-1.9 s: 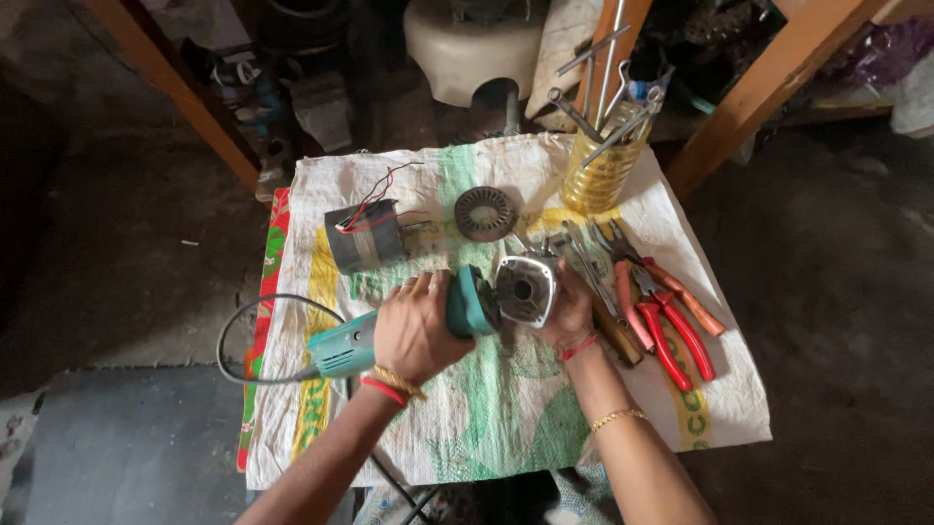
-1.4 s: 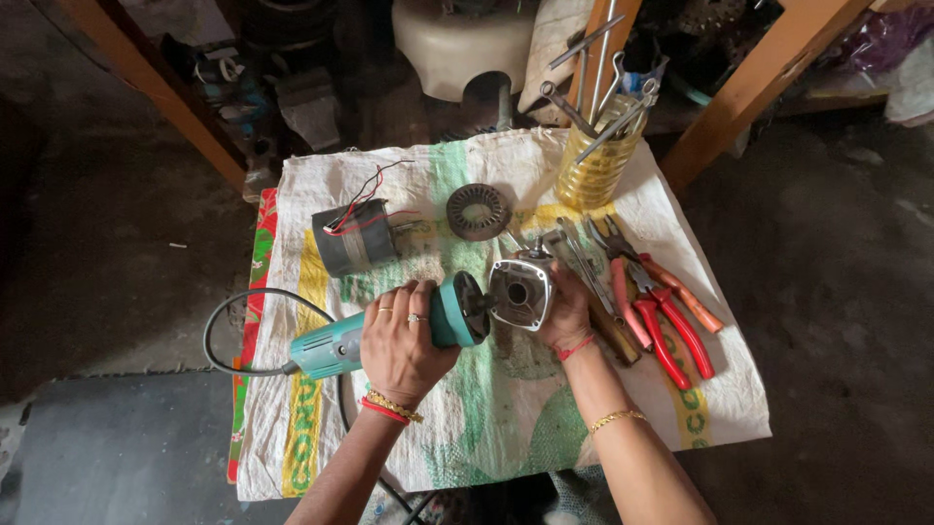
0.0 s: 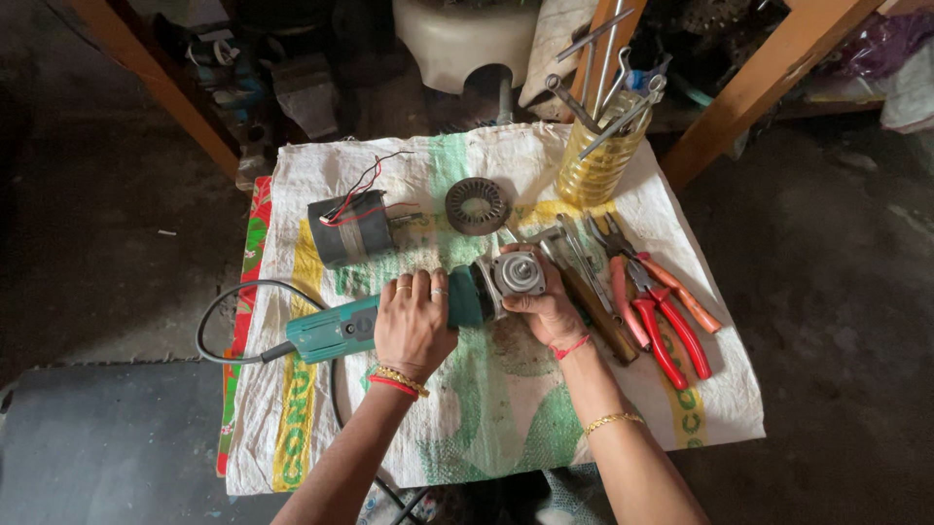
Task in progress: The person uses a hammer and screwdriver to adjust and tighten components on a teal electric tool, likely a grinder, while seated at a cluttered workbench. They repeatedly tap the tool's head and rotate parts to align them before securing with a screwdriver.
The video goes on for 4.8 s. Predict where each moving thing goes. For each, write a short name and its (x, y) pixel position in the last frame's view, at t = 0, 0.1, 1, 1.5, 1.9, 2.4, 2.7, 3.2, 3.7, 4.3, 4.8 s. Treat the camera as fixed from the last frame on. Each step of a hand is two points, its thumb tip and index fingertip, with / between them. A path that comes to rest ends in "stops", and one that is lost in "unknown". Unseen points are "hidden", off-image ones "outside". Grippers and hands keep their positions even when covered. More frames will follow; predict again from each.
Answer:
teal angle grinder body with cord: (382, 318) (383, 319) (383, 310) (389, 295) (386, 294) (389, 309) (375, 314) stops
silver metal grinder gear head: (514, 279) (511, 282) (506, 282) (504, 268) (500, 265) (503, 269) (492, 276) (486, 277) stops
left hand: (444, 317)/(438, 269) (443, 314)/(436, 269) (478, 344)/(449, 264) (470, 323)/(452, 257) (451, 335)/(444, 244) (439, 334)/(436, 287) (439, 338)/(422, 290) (447, 328)/(430, 271) (444, 321)/(433, 268) (445, 322)/(428, 263) (446, 323)/(426, 273)
right hand: (504, 305)/(507, 252) (498, 313)/(505, 257) (493, 316)/(497, 262) (500, 280)/(508, 241) (495, 268)/(504, 241) (502, 273)/(508, 248) (495, 275)/(503, 272) (492, 292)/(487, 245) (488, 274)/(500, 247) (500, 278)/(506, 274) (492, 277)/(488, 262)

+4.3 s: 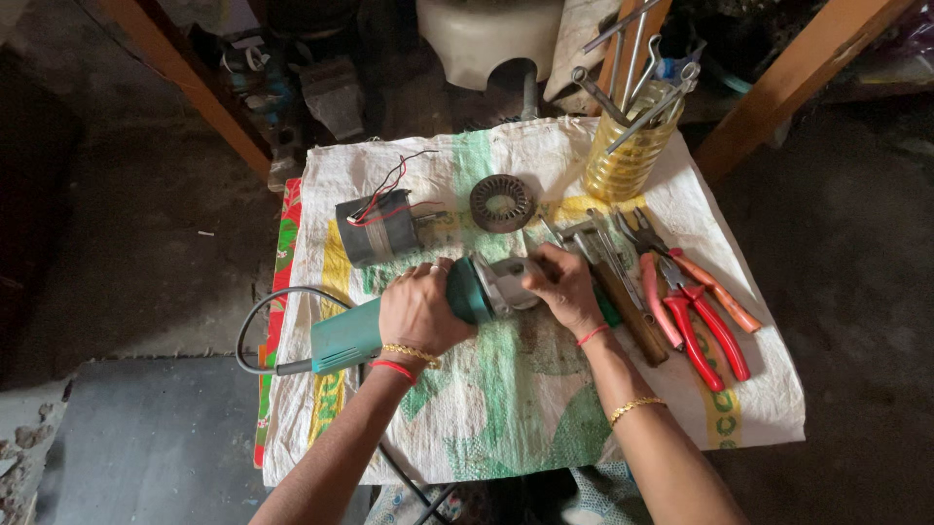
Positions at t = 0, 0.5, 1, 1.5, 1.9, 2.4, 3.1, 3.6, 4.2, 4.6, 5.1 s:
teal angle grinder body with cord: (400, 318) (396, 324) (400, 320) (402, 313) (396, 306) (396, 311) (392, 300) (407, 315) stops
silver metal grinder gear head: (508, 283) (506, 283) (508, 283) (518, 274) (514, 277) (519, 281) (507, 275) (524, 272) stops
left hand: (466, 325)/(448, 267) (467, 326)/(447, 276) (463, 327)/(451, 275) (463, 327)/(453, 284) (460, 323)/(452, 275) (462, 334)/(451, 288) (465, 317)/(445, 269) (496, 338)/(473, 244) (507, 329)/(463, 254) (508, 330)/(483, 240) (506, 324)/(482, 242)
right hand: (520, 281)/(527, 276) (512, 280)/(509, 265) (521, 269)/(499, 251) (526, 240)/(515, 235) (515, 292)/(506, 248) (511, 288)/(517, 270) (503, 243)/(510, 261) (523, 260)/(529, 238) (515, 250)/(527, 259) (526, 252)/(533, 256) (529, 250)/(532, 257)

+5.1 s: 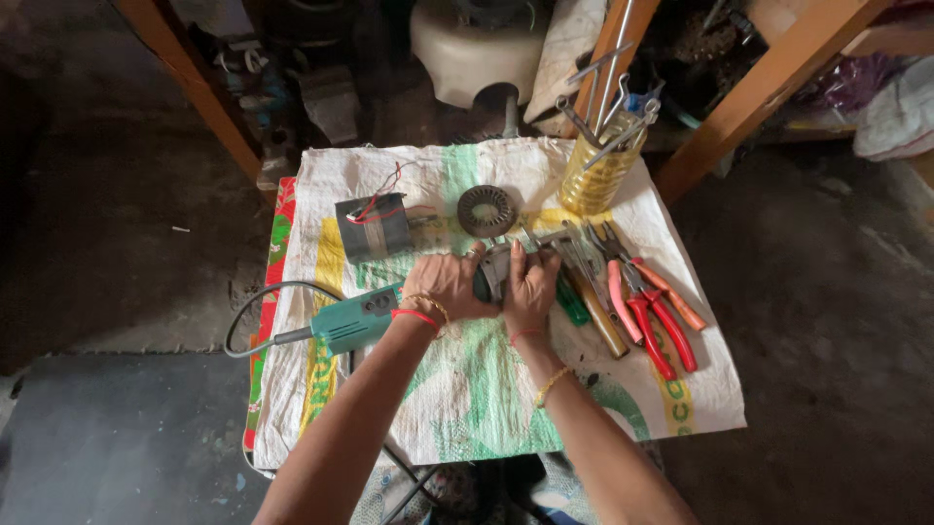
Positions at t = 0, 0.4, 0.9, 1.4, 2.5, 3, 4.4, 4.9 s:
teal angle grinder body with cord: (400, 306) (402, 304) (395, 304) (403, 311) (418, 351) (417, 348) (402, 318) (402, 321)
silver metal grinder gear head: (508, 267) (502, 266) (507, 271) (511, 274) (523, 313) (527, 307) (506, 292) (508, 294)
left hand: (497, 315)/(476, 241) (501, 309)/(474, 244) (509, 307)/(469, 240) (509, 312)/(477, 248) (518, 370)/(509, 315) (500, 366)/(473, 292) (490, 336)/(475, 277) (507, 331)/(478, 261)
right hand: (519, 249)/(520, 257) (535, 295)/(554, 269) (500, 304)/(538, 269) (509, 295)/(537, 272) (554, 293)/(535, 286) (554, 292)/(539, 283) (533, 282)/(526, 273) (563, 295)/(559, 307)

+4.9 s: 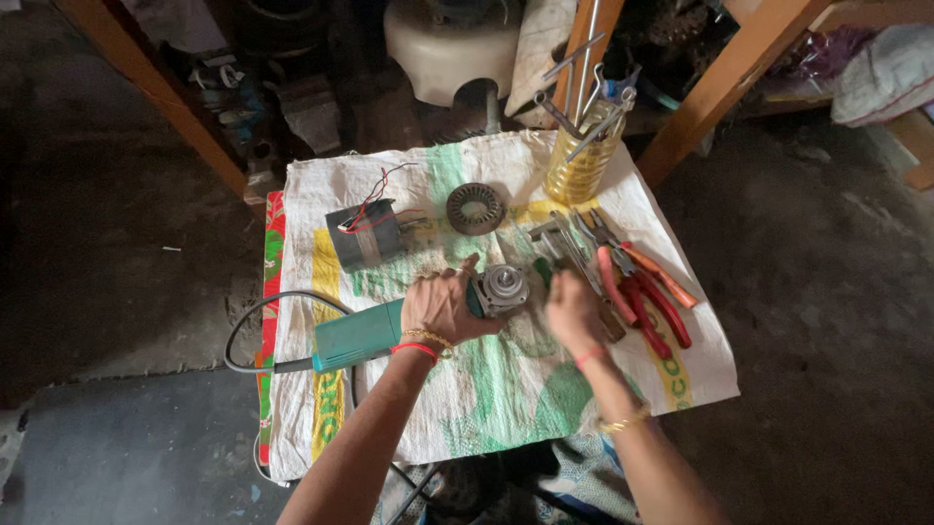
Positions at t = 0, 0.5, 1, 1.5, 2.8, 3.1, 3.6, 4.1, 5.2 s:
wooden-handled hammer: (581, 277) (582, 277) (579, 327) (575, 325) hidden hidden hidden hidden (570, 301)
green-handled screwdriver: (543, 268) (523, 287) stops
right hand: (556, 283)/(553, 296) (571, 278)/(582, 261) (575, 300)/(565, 312) (561, 297)/(557, 317) (504, 313)/(501, 262) (506, 305)/(495, 267) (506, 307)/(492, 270) (505, 305)/(493, 267) (569, 283)/(558, 286)

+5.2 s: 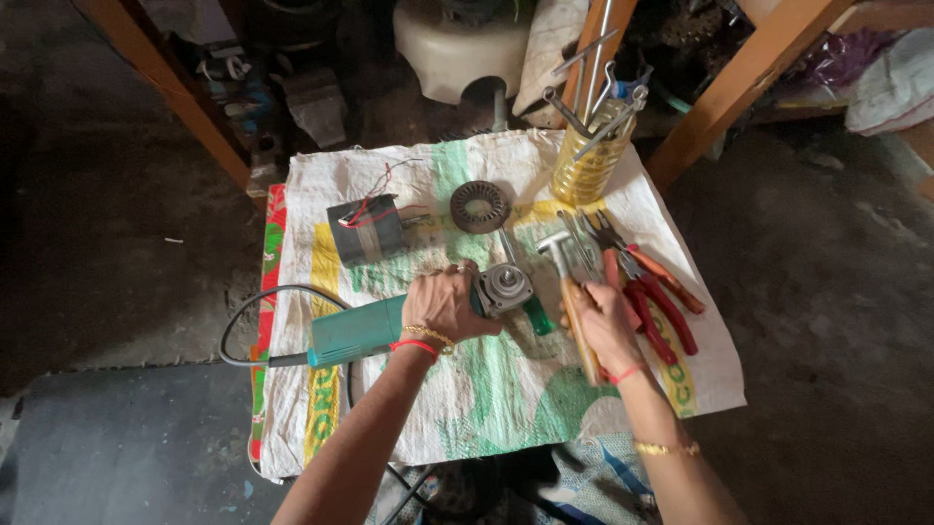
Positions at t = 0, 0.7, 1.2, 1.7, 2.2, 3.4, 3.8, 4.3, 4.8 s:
teal angle grinder body with cord: (397, 321) (396, 322) (397, 322) (397, 321) (399, 320) (492, 267) (499, 287) stops
silver metal grinder gear head: (504, 287) (503, 288) (503, 288) (504, 288) (505, 287) (486, 170) (493, 202) (500, 199) (502, 191)
wooden-handled hammer: (574, 306) (578, 352) (590, 347) (591, 325) (590, 302) (594, 304) (596, 290) hidden hidden
left hand: (499, 333)/(463, 257) (498, 332)/(467, 269) (499, 334)/(465, 263) (499, 333)/(468, 272) (493, 331)/(465, 262) (472, 233)/(475, 172) (481, 264)/(474, 189) (506, 282)/(505, 201) (523, 272)/(500, 188)
right hand: (574, 289)/(563, 291) (572, 326)/(561, 341) (588, 316)/(570, 330) (582, 310)/(578, 318) (563, 302)/(573, 281) (562, 308)/(575, 279) (569, 266)/(582, 212) (502, 285)/(525, 190) (532, 299)/(552, 216)

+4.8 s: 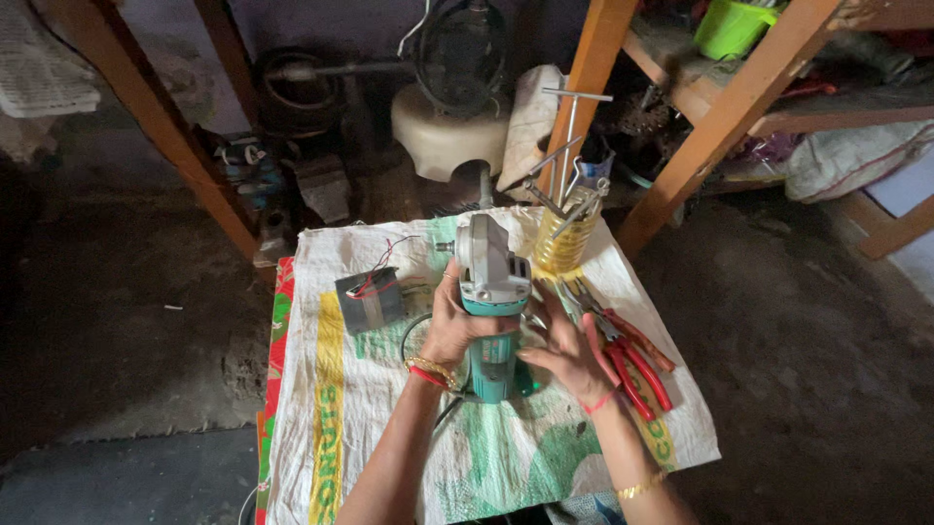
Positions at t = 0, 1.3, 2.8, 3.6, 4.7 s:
silver metal grinder gear head: (490, 262) (502, 273) (501, 272) (512, 275) (500, 283)
wooden-handled hammer: hidden (600, 306) (568, 387) stops
left hand: (510, 330)/(489, 260) (522, 336)/(499, 276) (525, 347)/(503, 277) (534, 339)/(512, 277) (526, 338)/(496, 304)
right hand: (519, 354)/(534, 282) (576, 307)/(574, 306) (496, 315)/(485, 228) (497, 320)/(490, 252) (482, 331)/(476, 244)

